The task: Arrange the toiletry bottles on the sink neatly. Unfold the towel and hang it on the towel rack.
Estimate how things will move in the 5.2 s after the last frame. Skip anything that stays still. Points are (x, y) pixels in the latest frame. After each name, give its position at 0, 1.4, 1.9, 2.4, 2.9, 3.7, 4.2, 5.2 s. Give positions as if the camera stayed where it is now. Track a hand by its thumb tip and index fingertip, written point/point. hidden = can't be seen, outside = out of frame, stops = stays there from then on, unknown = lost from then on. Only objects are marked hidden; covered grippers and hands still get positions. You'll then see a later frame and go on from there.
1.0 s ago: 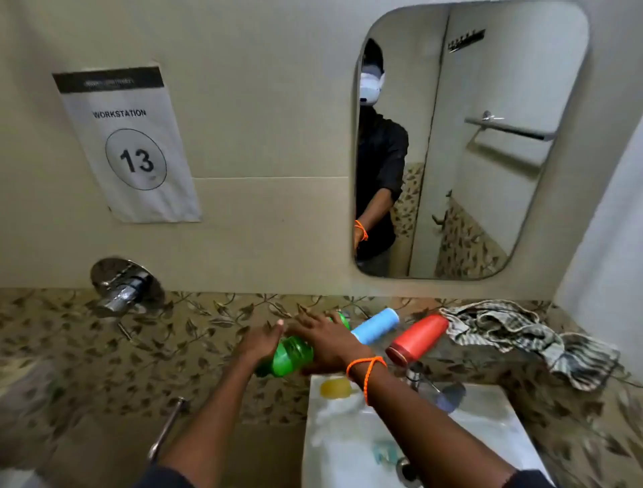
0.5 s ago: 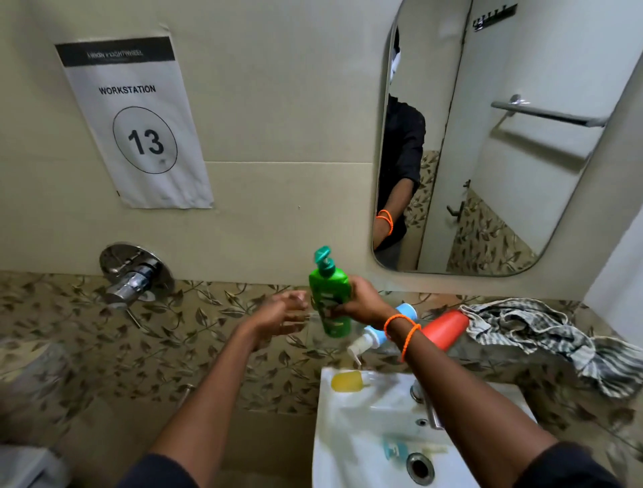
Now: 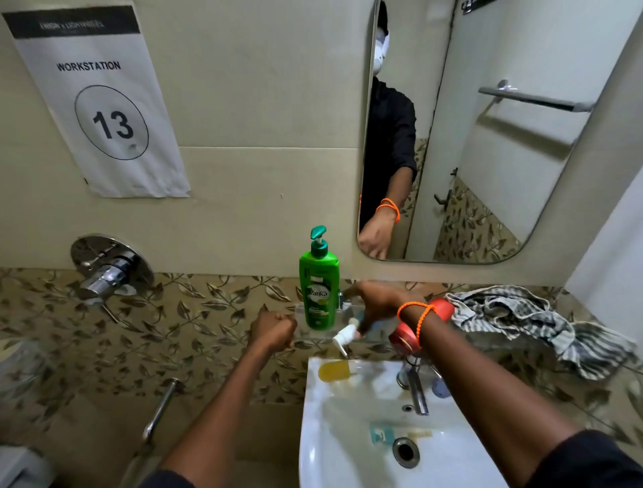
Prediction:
light blue bottle with white pump: (364, 324) (369, 299) stops
red shampoo bottle: (427, 320) (426, 299) stops
checkered towel: (537, 324) (537, 324) (537, 324) (508, 313) (608, 365) (561, 396) (620, 369) outside
left hand: (290, 327)/(294, 331) (407, 348)/(410, 348) (418, 337)/(414, 347) (470, 359)/(467, 366) outside/(619, 284) outside/(632, 286) (555, 246)/(542, 249) outside
right hand: (360, 335)/(343, 300) (421, 313)/(415, 288) (425, 319)/(419, 287) (544, 296)/(532, 285) (610, 271)/(618, 277) outside outside unknown

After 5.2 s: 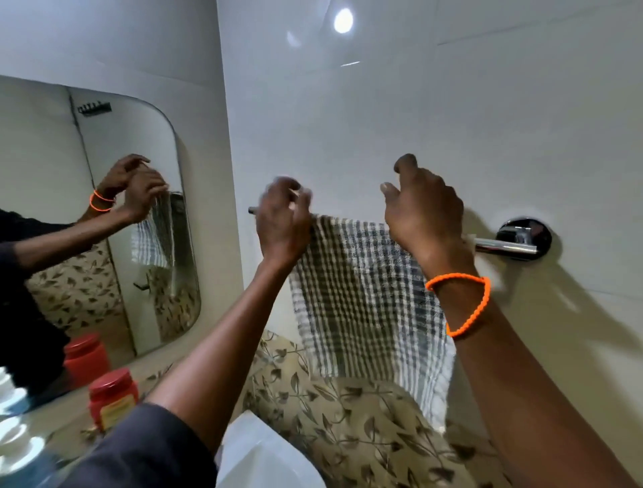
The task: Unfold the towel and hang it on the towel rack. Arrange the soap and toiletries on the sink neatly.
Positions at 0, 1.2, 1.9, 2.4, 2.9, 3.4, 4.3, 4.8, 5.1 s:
checkered towel: (372, 307) (366, 288) (358, 295) (311, 282) hidden hidden hidden hidden hidden
small blue-grey tube: (210, 464) (210, 464) (210, 464) (210, 464) (210, 464) (210, 464) (212, 461) (212, 449) (211, 448)
left hand: (304, 190)/(303, 196) (345, 186)/(323, 221) (287, 202)/(293, 213) (162, 444)/(172, 465) outside outside (214, 465)/(202, 460) outside outside
right hand: (386, 182)/(398, 170) (397, 182)/(424, 223) (336, 191)/(357, 210) (173, 417)/(194, 425) outside outside (216, 463)/(204, 454) (227, 458)/(219, 439) outside

